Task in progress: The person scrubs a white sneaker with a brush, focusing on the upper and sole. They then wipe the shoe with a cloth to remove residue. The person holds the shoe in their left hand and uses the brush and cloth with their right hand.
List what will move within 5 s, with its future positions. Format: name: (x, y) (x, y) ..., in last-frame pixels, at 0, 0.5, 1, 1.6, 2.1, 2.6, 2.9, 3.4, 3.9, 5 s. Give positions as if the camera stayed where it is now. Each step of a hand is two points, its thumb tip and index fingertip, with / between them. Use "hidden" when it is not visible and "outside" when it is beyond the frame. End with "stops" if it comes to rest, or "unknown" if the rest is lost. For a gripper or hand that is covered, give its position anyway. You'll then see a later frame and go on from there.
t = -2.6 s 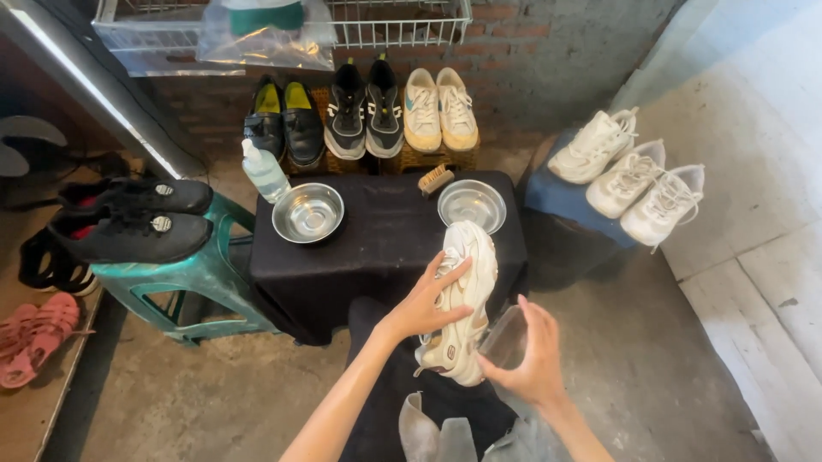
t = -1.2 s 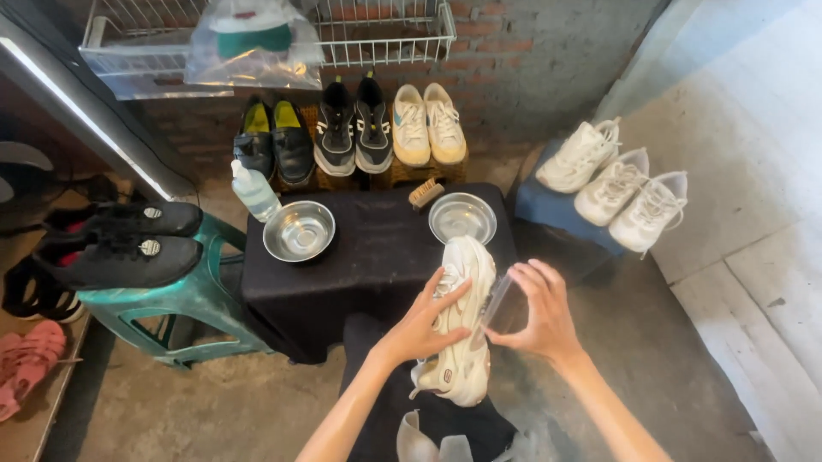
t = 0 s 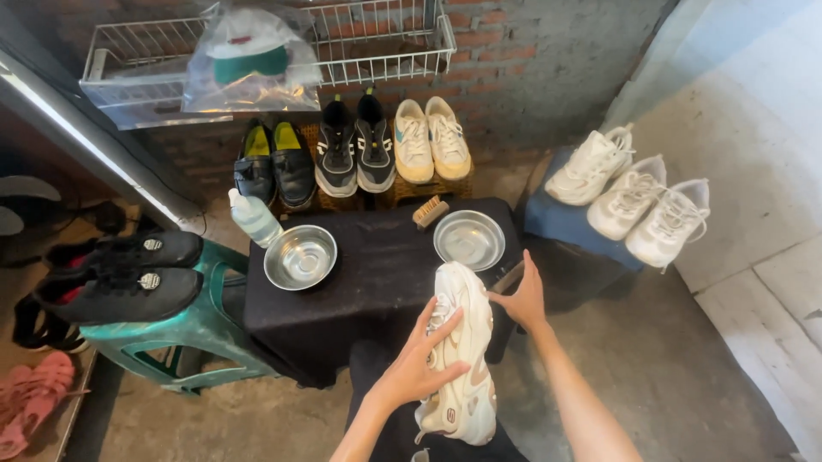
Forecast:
white sneaker with tan sole patches: (462, 353) (464, 353) (470, 359) (473, 371) (476, 372) (476, 371) (460, 364) (459, 366) (462, 362) (462, 359)
gray cloth: hidden hidden outside (506, 326) (517, 335) (514, 332) (496, 341) (485, 325) (515, 387) (499, 367)
left hand: (464, 369)/(461, 315) (469, 369)/(468, 314) (476, 382)/(481, 325) (483, 399)/(494, 348) (485, 402)/(498, 353) (485, 397)/(497, 349) (470, 379)/(473, 330) stops

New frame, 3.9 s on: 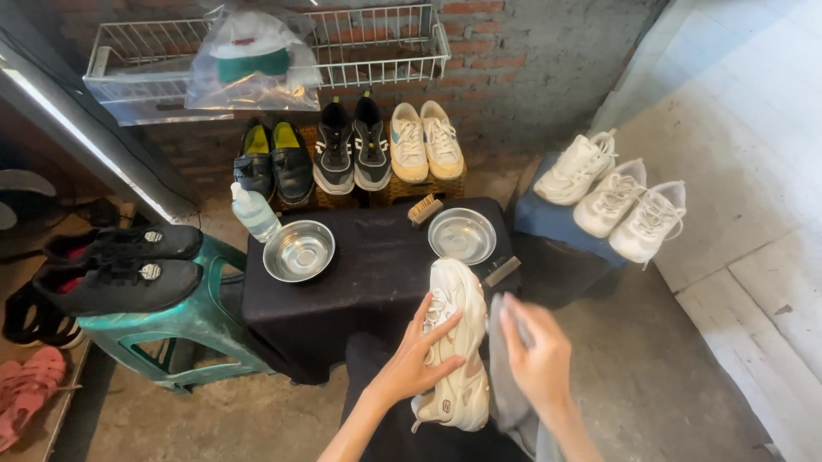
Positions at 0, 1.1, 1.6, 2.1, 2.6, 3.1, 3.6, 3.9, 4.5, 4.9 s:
white sneaker with tan sole patches: (456, 345) (456, 343) (456, 343) (450, 339) (444, 335) (442, 331) (446, 338) stops
gray cloth: (506, 362) (491, 348) (494, 323) (496, 369) (476, 392) (477, 339) (490, 382) (469, 374) (489, 385) (489, 420)
left hand: (462, 362)/(463, 315) (465, 361)/(469, 317) (464, 355)/(465, 311) (451, 345)/(449, 305) (439, 336)/(440, 303) (438, 333)/(439, 301) (454, 345)/(444, 302) stops
right hand: (502, 319)/(503, 301) (481, 345)/(484, 318) (475, 324)/(482, 291) (487, 349)/(487, 322) (455, 424)/(448, 394) (451, 365)/(454, 332) (481, 385)/(481, 355) (462, 385)/(471, 357) (468, 385)/(463, 365) (479, 418)/(477, 389)

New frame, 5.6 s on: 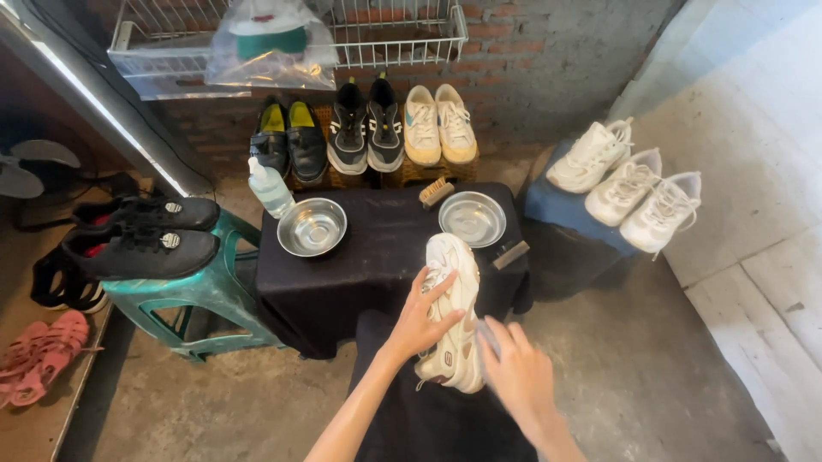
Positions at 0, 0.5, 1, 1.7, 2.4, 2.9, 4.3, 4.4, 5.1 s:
gray cloth: (488, 343) (505, 381) (495, 391) (504, 360) (503, 324) (488, 366) (506, 282) (509, 283) (499, 268)
left hand: (462, 312)/(456, 273) (460, 309)/(455, 271) (464, 312)/(461, 273) (460, 315)/(457, 274) (460, 322)/(446, 267) (460, 342)/(443, 270) (476, 347)/(438, 254) (487, 330)/(441, 239) (502, 323)/(448, 233)
right hand: (479, 340)/(484, 319) (484, 412)/(460, 393) (464, 407)/(454, 393) (503, 365)/(498, 350) (491, 316)/(493, 299) (476, 369)/(468, 356) (484, 257)/(479, 239) (481, 260)/(482, 243) (480, 263)/(485, 248)

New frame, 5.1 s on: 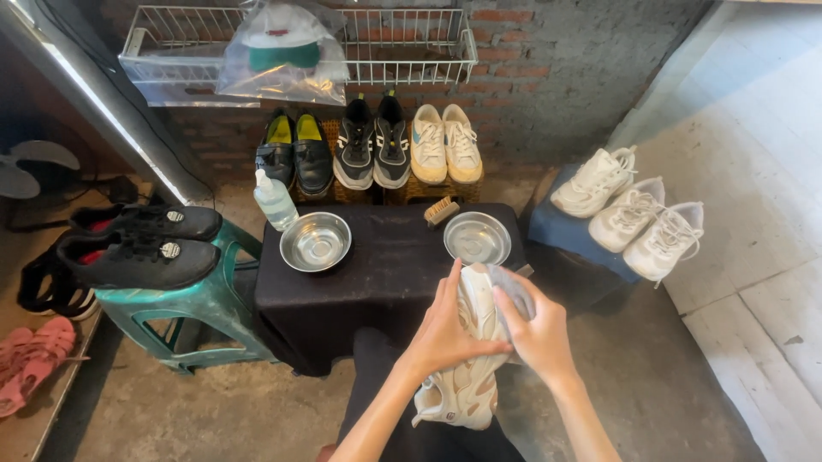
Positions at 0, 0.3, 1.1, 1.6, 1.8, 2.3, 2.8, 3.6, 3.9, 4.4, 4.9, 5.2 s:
white sneaker with tan sole patches: (471, 349) (480, 343) (499, 350) (495, 350) (491, 348) (468, 350) (471, 344) (464, 329) (462, 332) (464, 328) stops
gray cloth: (512, 298) (529, 325) (532, 338) (528, 318) (517, 304) (504, 318) (504, 355) (500, 381) (498, 345) (498, 360) (497, 354) (499, 369)
left hand: (515, 356)/(459, 259) (513, 363)/(462, 263) (529, 381)/(475, 276) (525, 378)/(467, 274) (526, 375)/(471, 273) (498, 348)/(485, 277) (478, 291)/(481, 265) (482, 277)/(467, 251) (487, 277)/(472, 251) (482, 270)/(469, 248) (488, 268)/(472, 247) (481, 264)/(465, 245)
right hand: (493, 292)/(498, 276) (533, 278)/(526, 276) (501, 296)/(490, 290) (529, 281)/(511, 277) (500, 287)/(494, 287) (497, 324)/(498, 299) (490, 364)/(496, 346) (486, 391)/(477, 362) (489, 334)/(493, 315) (490, 356)/(493, 334) (487, 348)/(488, 327) (484, 371)/(482, 346)

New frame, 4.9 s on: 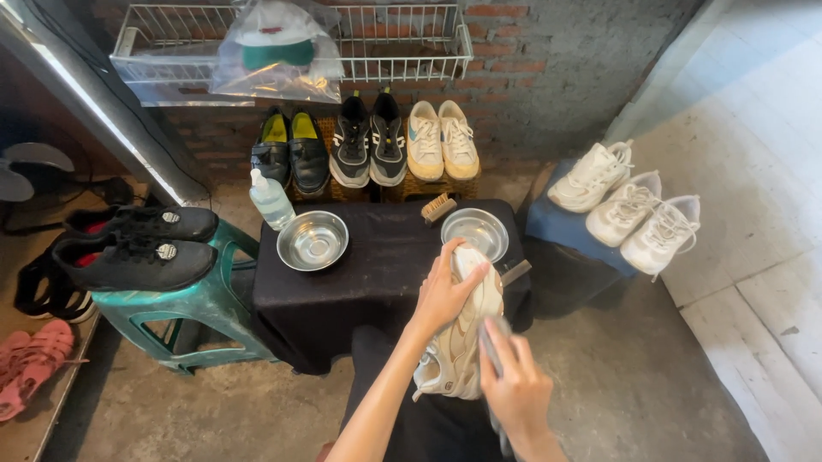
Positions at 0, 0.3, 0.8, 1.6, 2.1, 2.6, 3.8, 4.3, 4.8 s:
white sneaker with tan sole patches: (460, 325) (458, 321) (458, 328) (462, 322) (457, 321) (452, 322) (450, 318) (444, 318) (441, 336)
gray cloth: (495, 349) (497, 364) (494, 315) (488, 353) (479, 359) (482, 330) (489, 435) (489, 413) (495, 415)
left hand: (483, 264)/(468, 243) (477, 260)/(461, 241) (486, 263)/(471, 241) (480, 262)/(465, 242) (471, 257)/(456, 238) (478, 271)/(460, 235) (473, 283)/(448, 234) (465, 280)/(433, 234) (438, 296)/(423, 236)
right hand: (485, 343)/(485, 323) (483, 366)/(480, 341) (489, 319)/(490, 291) (484, 362)/(482, 331) (483, 374)/(477, 342) (479, 342)/(472, 312) (448, 431)/(482, 429) (476, 433)/(469, 403) unknown

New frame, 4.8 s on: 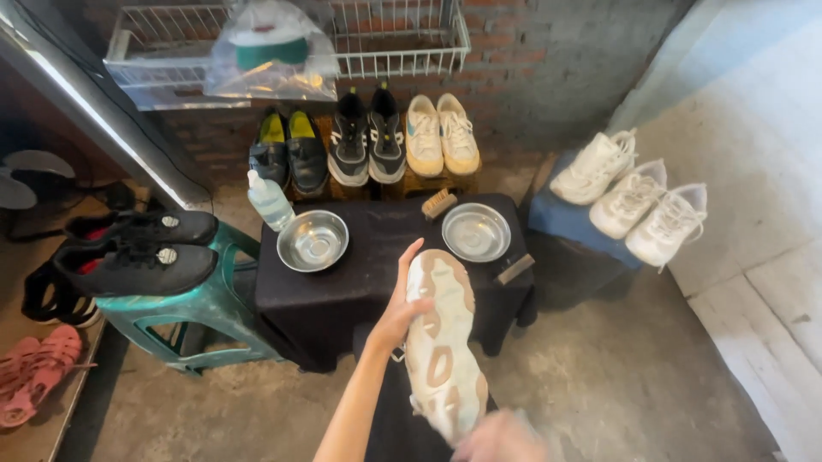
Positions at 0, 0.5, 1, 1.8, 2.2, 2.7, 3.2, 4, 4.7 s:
white sneaker with tan sole patches: (442, 343) (459, 355) (464, 352) (457, 336) (459, 340) (461, 343) (469, 354) (476, 363) (476, 368)
dark rectangular scrub brush: (515, 268) (515, 268) (510, 276) (478, 233) (480, 231) (491, 224) (526, 239) (489, 316) (484, 356)
gray cloth: (500, 425) (508, 432) (520, 442) stops
left hand: (438, 303)/(422, 241) (449, 306)/(451, 266) (461, 305)/(457, 268) (451, 303)/(445, 267) (448, 296)/(450, 267) (450, 294)/(452, 267) (465, 295)/(462, 263) (466, 306)/(475, 272) (470, 313)/(478, 276)

